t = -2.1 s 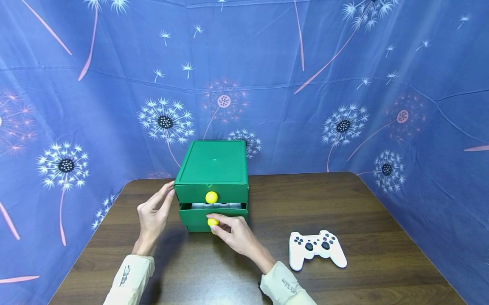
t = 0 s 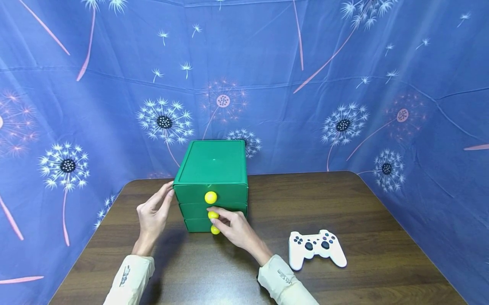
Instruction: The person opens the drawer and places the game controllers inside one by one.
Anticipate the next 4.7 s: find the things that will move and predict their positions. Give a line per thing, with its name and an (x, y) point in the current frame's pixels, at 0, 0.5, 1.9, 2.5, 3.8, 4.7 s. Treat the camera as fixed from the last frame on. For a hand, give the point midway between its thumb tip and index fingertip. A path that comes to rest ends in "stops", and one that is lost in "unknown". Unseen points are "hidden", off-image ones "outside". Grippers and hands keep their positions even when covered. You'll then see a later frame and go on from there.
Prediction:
green drawer with yellow knob: (209, 226) (209, 226) (212, 225) (212, 225) (213, 230) (213, 239)
right hand: (212, 218) (214, 217) (218, 233) (215, 233) (214, 240) (213, 252)

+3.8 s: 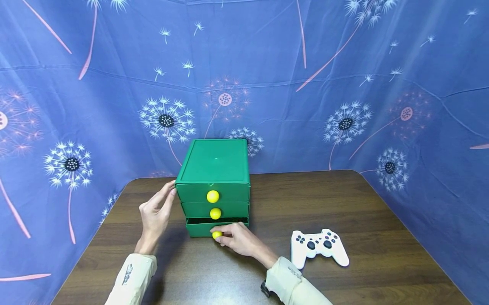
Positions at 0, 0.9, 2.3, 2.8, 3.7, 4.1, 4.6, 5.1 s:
green drawer with yellow knob: (215, 229) (215, 237) (215, 252) (215, 255) stops
right hand: (216, 239) (215, 251) (214, 268) (214, 271) (212, 273) (211, 274) (221, 280) (246, 272)

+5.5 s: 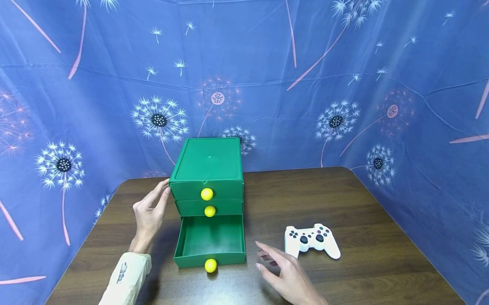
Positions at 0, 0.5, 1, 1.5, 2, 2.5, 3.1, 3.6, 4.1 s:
right hand: (261, 257) (291, 250) (319, 246) (337, 243) (338, 241) (335, 242) stops

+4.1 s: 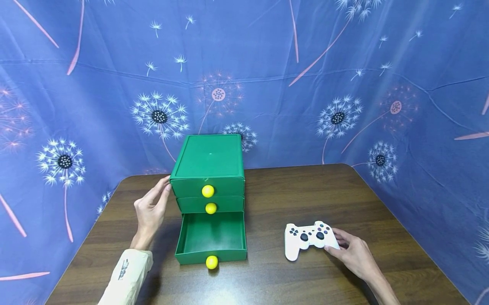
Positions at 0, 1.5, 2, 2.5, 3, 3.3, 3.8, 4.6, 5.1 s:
white game controller: (311, 235) (291, 227) (279, 226) (265, 226) (254, 226) (249, 226) (238, 226) (231, 228) (231, 228)
right hand: (334, 241) (317, 236) (304, 235) (289, 234) (280, 233) (275, 234) (263, 233) (252, 233) (251, 232)

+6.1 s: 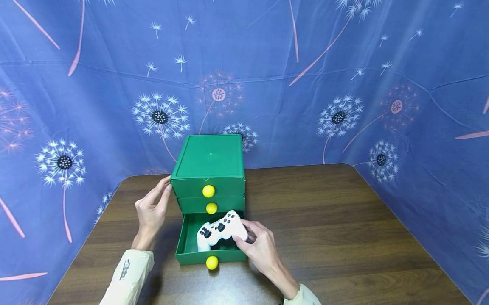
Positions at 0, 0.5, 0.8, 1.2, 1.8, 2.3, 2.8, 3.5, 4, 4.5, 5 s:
white game controller: (220, 228) (217, 230) (217, 230) (214, 235) (213, 235) (213, 235) (213, 235) (213, 235) (213, 235) (213, 232) (213, 230)
right hand: (240, 232) (238, 234) (238, 234) (239, 233) (231, 245) (218, 271) (212, 273) (210, 271) (209, 268) (209, 265) (210, 262)

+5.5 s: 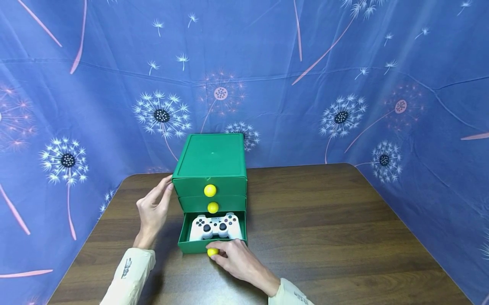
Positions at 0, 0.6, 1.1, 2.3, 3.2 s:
green drawer with yellow knob: (212, 245) (212, 238) (213, 232) (214, 223) (214, 219)
white game controller: (215, 225) (215, 220) (216, 216) (217, 214) hidden
right hand: (212, 256) (212, 248) (213, 240) (215, 230) (215, 225)

